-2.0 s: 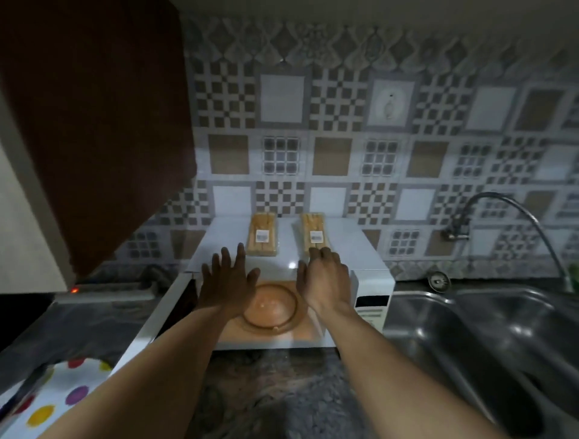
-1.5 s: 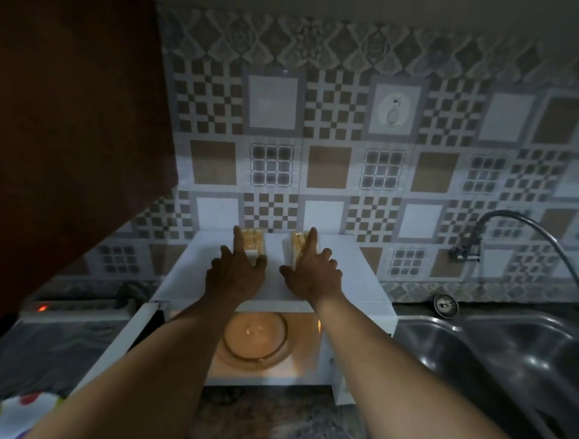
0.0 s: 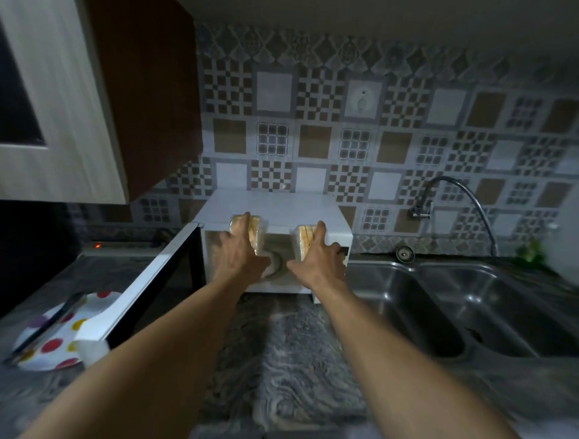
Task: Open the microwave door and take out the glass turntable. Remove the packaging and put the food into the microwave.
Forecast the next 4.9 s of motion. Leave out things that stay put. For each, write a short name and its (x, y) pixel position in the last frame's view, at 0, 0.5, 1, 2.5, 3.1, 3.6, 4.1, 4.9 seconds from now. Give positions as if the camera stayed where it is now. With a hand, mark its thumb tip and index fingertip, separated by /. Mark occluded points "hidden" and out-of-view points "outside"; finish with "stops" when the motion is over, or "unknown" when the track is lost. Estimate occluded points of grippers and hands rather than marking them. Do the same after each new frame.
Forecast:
clear plastic clamshell container: (308, 243) (298, 303) (288, 331) (292, 339) (292, 339) (291, 339) (294, 336) (290, 324)
clear plastic clamshell container: (246, 234) (242, 296) (236, 329) (228, 332) stops
sliced bread sandwich: (307, 241) (298, 301) (287, 330) (293, 336) (293, 336) (293, 336) (293, 336) (289, 328)
sliced bread sandwich: (246, 233) (242, 294) (237, 328) (228, 333) stops
left hand: (269, 260)/(246, 213) (263, 321)/(242, 275) (253, 351)/(238, 307) (279, 374)/(280, 367) (282, 377)/(283, 372) (283, 371)/(283, 374) (285, 326)/(283, 291) (292, 292)/(293, 289)
right hand: (286, 262)/(322, 223) (281, 323)/(314, 281) (274, 351)/(302, 311) (300, 364)/(294, 366) (306, 364)/(298, 363) (302, 351)/(296, 344) (303, 314)/(300, 313) (274, 332)/(297, 329)

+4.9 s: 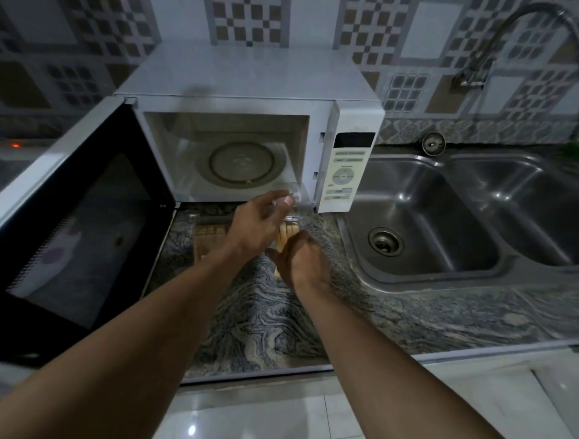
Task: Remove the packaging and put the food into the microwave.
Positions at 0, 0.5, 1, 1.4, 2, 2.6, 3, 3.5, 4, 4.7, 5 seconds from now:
clear plastic clamshell container: (287, 235) (288, 235) (289, 250) (291, 250) (291, 245) stops
sliced bread sandwich: (286, 241) (290, 235) (315, 238) (337, 236) (324, 198) (284, 163) (269, 150) (264, 146) (261, 151) (261, 156) (261, 156)
left hand: (289, 197)/(290, 193) (285, 196)/(283, 192) (285, 210)/(283, 203) (292, 246)/(293, 232) (256, 240)/(260, 241) (259, 241)/(259, 227) (264, 230)/(259, 217) (263, 227)/(259, 211) (260, 229)/(256, 213) (254, 288)/(261, 261) (217, 293)/(210, 283)
right hand: (267, 248)/(297, 241) (279, 243)/(302, 237) (304, 247)/(323, 243) (329, 245)/(344, 246) (317, 207)/(336, 200) (278, 167)/(293, 164) (266, 156)/(277, 150) (255, 151)/(273, 139) (257, 152)/(274, 139) (260, 197)/(264, 180) (233, 224)/(239, 203)

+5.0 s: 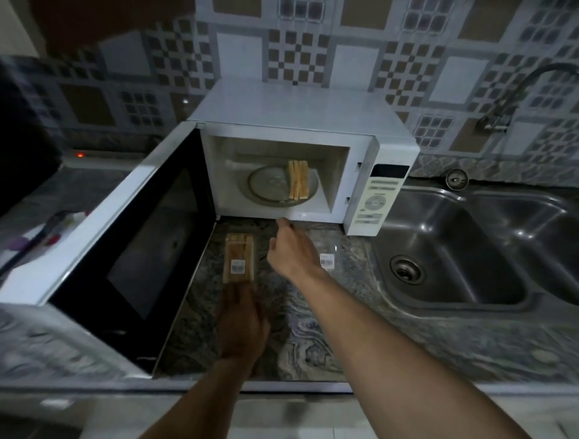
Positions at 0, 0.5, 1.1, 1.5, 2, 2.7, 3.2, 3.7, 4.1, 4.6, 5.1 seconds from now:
clear plastic clamshell container: (239, 259) (243, 258) (246, 258) (247, 258) (248, 258) (244, 250) (245, 251) (248, 251) (245, 243) (242, 249) (236, 254)
sliced bread sandwich: (239, 259) (239, 259) (239, 259) (239, 259) (239, 259) (239, 259) (239, 259) (246, 255) (243, 251) (251, 249) (282, 252)
left hand: (254, 303)/(247, 293) (231, 268)/(233, 258) (227, 274)/(236, 263) (238, 281)/(238, 261) (246, 281)/(238, 261) (230, 274)/(233, 267) (228, 238)/(236, 222) (229, 218)/(234, 213) (226, 217)/(234, 212) (217, 221)/(226, 217) (212, 239)/(222, 228)
right hand: (275, 240)/(281, 221) (261, 275)/(257, 259) (248, 297)/(252, 283) (251, 294)/(253, 283) (255, 288)/(255, 281) (250, 257)/(244, 252) (250, 223)/(253, 221) (258, 242)/(255, 251) (240, 249)/(257, 240) (238, 245)/(259, 244) (269, 238)/(289, 237)

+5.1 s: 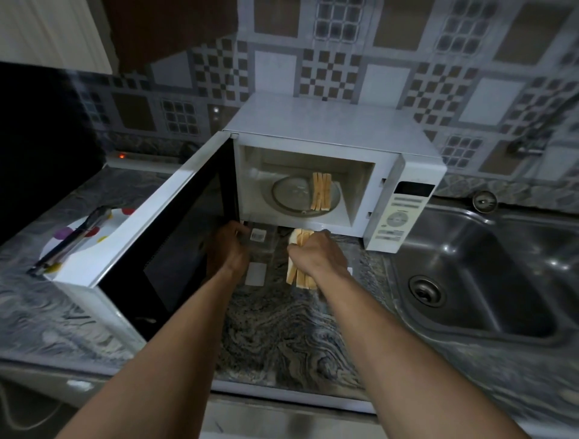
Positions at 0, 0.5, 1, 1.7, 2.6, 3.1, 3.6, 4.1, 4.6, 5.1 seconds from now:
sliced bread sandwich: (302, 259) (322, 223) (305, 197) (293, 188) stops
left hand: (237, 241)/(247, 231) (287, 262)/(296, 241) (300, 259)/(301, 243) (303, 258)/(300, 246) (300, 261)/(302, 241) (292, 301)/(301, 292) (236, 273)/(230, 261) (250, 273)/(253, 279) (250, 277)/(251, 284) (278, 260)/(279, 263)
right hand: (291, 244)/(310, 245) (307, 205)/(325, 209) (299, 184)/(310, 182) (287, 180)/(294, 183) (300, 188)/(298, 174) (278, 223)/(289, 220) (255, 272)/(270, 246) (271, 278)/(275, 261) (278, 280)/(278, 263) (302, 262)/(302, 250)

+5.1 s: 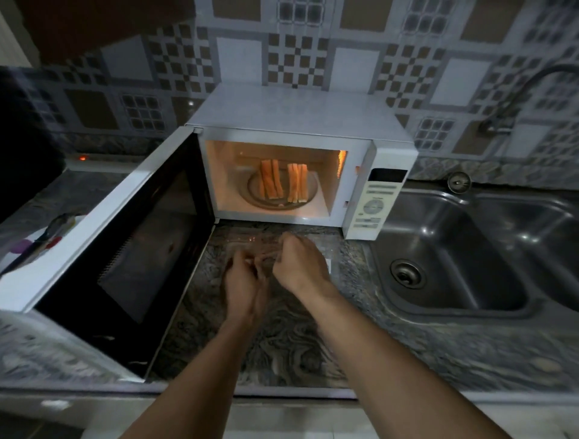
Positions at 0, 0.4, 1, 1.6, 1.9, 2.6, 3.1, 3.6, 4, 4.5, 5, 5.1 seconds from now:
clear plastic clamshell container: (327, 261) (327, 262) (323, 268) (317, 266) (319, 264) (316, 256) (314, 245) (339, 160) (343, 91) (330, 89) stops
clear plastic clamshell container: (241, 256) (241, 256) (241, 256) (241, 256) (241, 256) (244, 259) (255, 239) (255, 143) (253, 86) (268, 86) stops
left hand: (256, 258)/(257, 261) (312, 273)/(304, 260) (308, 281)/(306, 279) (300, 287)/(297, 282) (295, 271)/(297, 283) (267, 274)/(238, 231) (275, 267)/(238, 212) (280, 180)/(229, 101) (270, 112)/(229, 36) (289, 109)/(259, 53) (293, 107)/(263, 55) (295, 102)/(260, 54)
right hand: (281, 258)/(281, 246) (323, 266)/(340, 242) (324, 286)/(334, 261) (322, 286)/(324, 270) (325, 285)/(333, 264) (292, 280)/(331, 237) (290, 270)/(336, 217) (304, 193)/(371, 123) (316, 115)/(376, 57) (307, 109)/(349, 66) (308, 102)/(348, 64) (309, 97)/(350, 63)

